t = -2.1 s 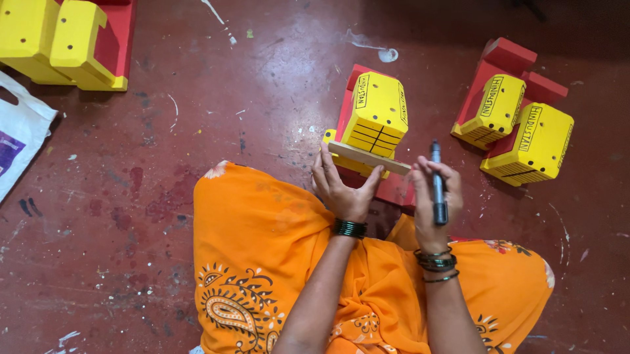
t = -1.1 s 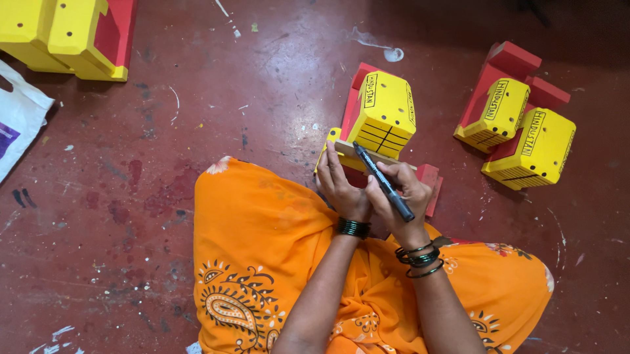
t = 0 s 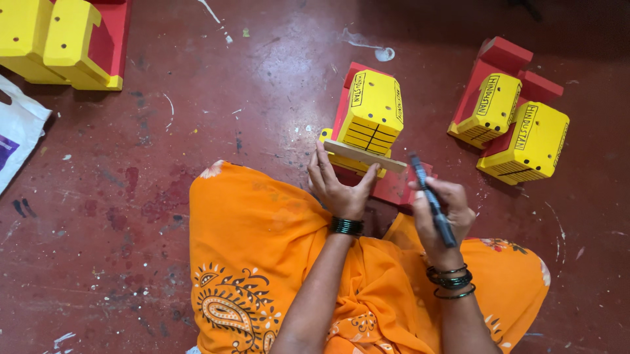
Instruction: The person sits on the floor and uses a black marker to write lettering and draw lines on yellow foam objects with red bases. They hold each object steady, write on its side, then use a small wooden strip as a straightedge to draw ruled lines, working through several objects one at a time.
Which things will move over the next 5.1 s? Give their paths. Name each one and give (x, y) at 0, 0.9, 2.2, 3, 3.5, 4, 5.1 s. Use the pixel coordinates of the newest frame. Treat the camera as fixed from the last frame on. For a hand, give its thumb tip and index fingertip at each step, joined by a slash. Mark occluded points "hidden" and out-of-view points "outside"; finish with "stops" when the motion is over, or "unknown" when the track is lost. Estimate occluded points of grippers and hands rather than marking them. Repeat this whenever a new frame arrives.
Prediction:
black marker: (433, 202) (373, 184) (423, 181) (419, 182) (419, 182) (390, 200) (376, 191)
left hand: (375, 165)/(317, 141) (357, 162)/(320, 140) (377, 166)/(319, 144) (373, 169)/(316, 145) (373, 170)/(315, 146) (374, 170)/(316, 147) (363, 170)/(317, 147)
right hand: (421, 190)/(429, 180) (361, 181)/(373, 173) (403, 172)/(415, 164) (398, 174)/(411, 166) (398, 173)/(411, 164) (379, 194)/(388, 179) (364, 186)/(373, 171)

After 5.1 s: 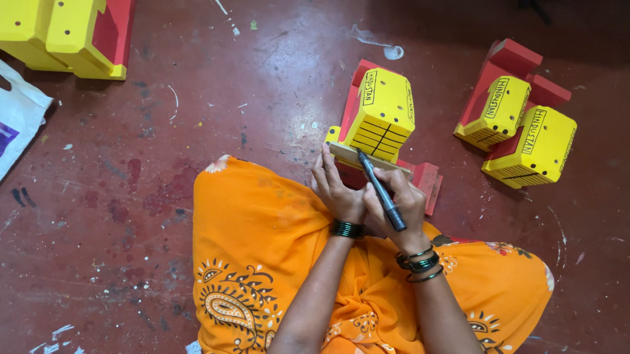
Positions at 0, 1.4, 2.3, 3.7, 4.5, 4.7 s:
black marker: (381, 191) (414, 217) (423, 198) (434, 184) (383, 187) (379, 183)
small wooden strip: (370, 160) (356, 196) (366, 178) (365, 157) stops
left hand: (367, 169)/(323, 144) (344, 198)/(316, 176) (338, 171)/(324, 158) (347, 153)/(323, 140) stops
right hand: (370, 185)/(379, 170) (392, 211)/(403, 204) (399, 187)/(415, 180) (411, 167)/(430, 163) (372, 181)/(381, 174) (368, 178)/(377, 172)

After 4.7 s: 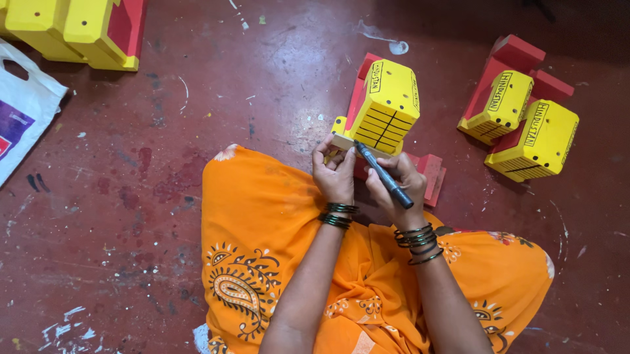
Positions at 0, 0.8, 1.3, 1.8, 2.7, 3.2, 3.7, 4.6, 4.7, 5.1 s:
black marker: (384, 176) (401, 181) (414, 188) (464, 200) (438, 167) (442, 170) (461, 185) (430, 125) (429, 123) (471, 99)
small wooden strip: (369, 151) (368, 152) (365, 152) (365, 197) (361, 177) (368, 188) stops
yellow toy truck with red base: (381, 108) (381, 108) (381, 108) (381, 108) (381, 108) (381, 108) (381, 108) (383, 122) (384, 122) (413, 87)
left hand: (354, 151)/(331, 137) (352, 150)/(329, 137) (348, 149)/(325, 137) (330, 182)/(323, 178) (349, 163)/(331, 147) (394, 148)/(331, 114) (396, 158)/(337, 120) (366, 68)/(358, 77) (370, 71)/(362, 77) (361, 60)/(363, 44)
right hand: (373, 171)/(382, 165) (388, 174)/(399, 169) (403, 181)/(413, 178) (466, 190)/(458, 182) (415, 159)/(430, 152) (417, 162)/(437, 154) (470, 173)/(456, 161) (433, 110)/(425, 103) (428, 109)/(425, 102) (469, 88)/(467, 73)

